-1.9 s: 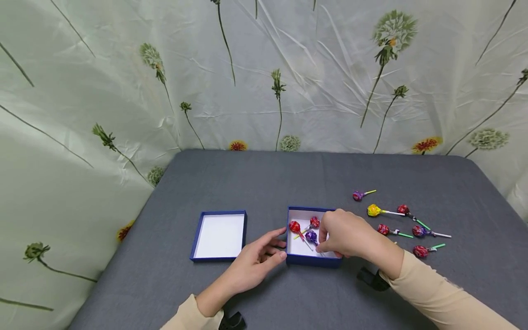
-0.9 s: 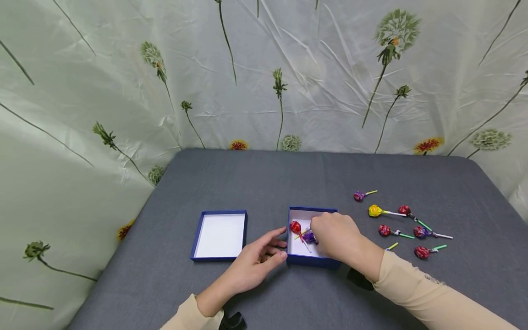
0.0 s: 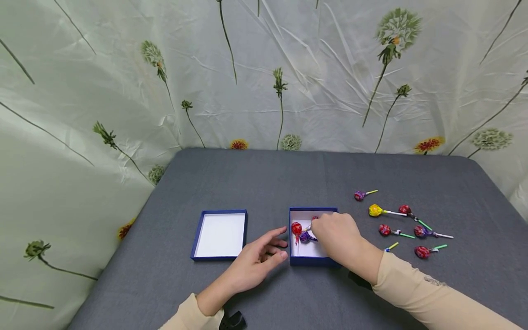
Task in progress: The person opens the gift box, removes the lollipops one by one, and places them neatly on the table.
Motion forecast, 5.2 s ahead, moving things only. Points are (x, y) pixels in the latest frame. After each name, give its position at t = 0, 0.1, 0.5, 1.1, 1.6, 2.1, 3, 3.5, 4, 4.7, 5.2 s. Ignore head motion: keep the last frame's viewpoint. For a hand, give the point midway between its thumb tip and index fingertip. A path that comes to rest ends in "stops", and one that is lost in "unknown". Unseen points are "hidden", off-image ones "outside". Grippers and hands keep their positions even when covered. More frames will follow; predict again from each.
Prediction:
purple lollipop with white stick: (307, 237) (306, 237) (304, 237) (305, 237) (306, 235) (308, 233) (330, 224) (354, 217) (356, 211) (351, 215) (350, 216)
right hand: (320, 240) (321, 240) (323, 243) (320, 238) (322, 236) (323, 235) (349, 229) (376, 224) (374, 220) (367, 224) (366, 231)

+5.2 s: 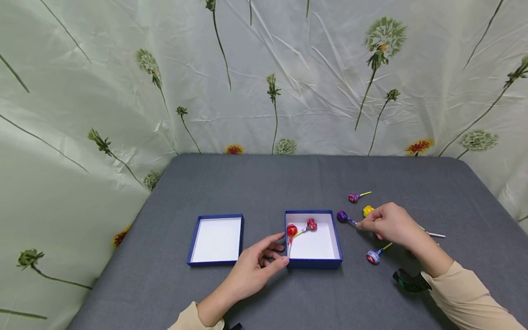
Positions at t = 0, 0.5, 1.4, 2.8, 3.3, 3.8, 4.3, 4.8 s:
right hand: (360, 232) (360, 235) (363, 238) (365, 232) (354, 227) (338, 226) (316, 229) (303, 238)

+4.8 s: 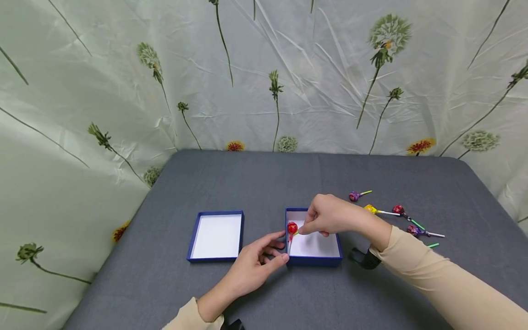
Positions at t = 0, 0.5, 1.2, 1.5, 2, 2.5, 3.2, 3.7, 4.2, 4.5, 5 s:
right hand: (304, 236) (296, 244) (294, 248) (293, 247) (294, 249) (294, 249) (294, 249) (295, 249) (305, 252) (306, 250) (306, 244)

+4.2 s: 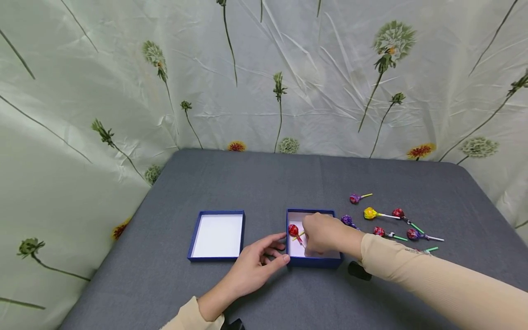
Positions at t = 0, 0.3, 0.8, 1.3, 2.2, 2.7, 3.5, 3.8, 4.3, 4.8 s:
bright red lollipop with white stick: (295, 232) (295, 231) (295, 227) (295, 227) (304, 222) (320, 214) (372, 209) (391, 208) (411, 201) (412, 201)
right hand: (306, 253) (307, 251) (308, 244) (313, 234) (324, 220) (348, 216) (403, 217) (424, 219) (445, 212) (444, 213)

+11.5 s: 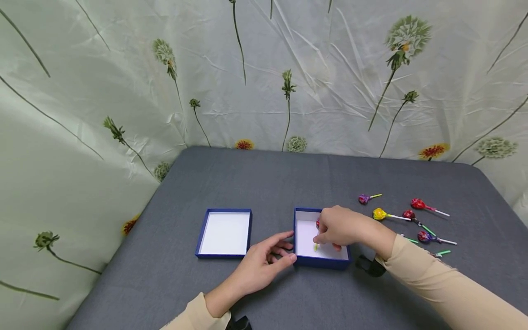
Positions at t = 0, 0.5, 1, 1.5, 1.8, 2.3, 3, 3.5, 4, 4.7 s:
dark red lollipop with yellow stick: (318, 225) (316, 225) (313, 226) (310, 226) (310, 227) (302, 231) (302, 224) (303, 230) (306, 226) (319, 216)
right hand: (317, 247) (314, 242) (313, 242) (318, 248) (318, 249) (319, 248) (319, 235) (322, 222) (325, 218) (343, 211)

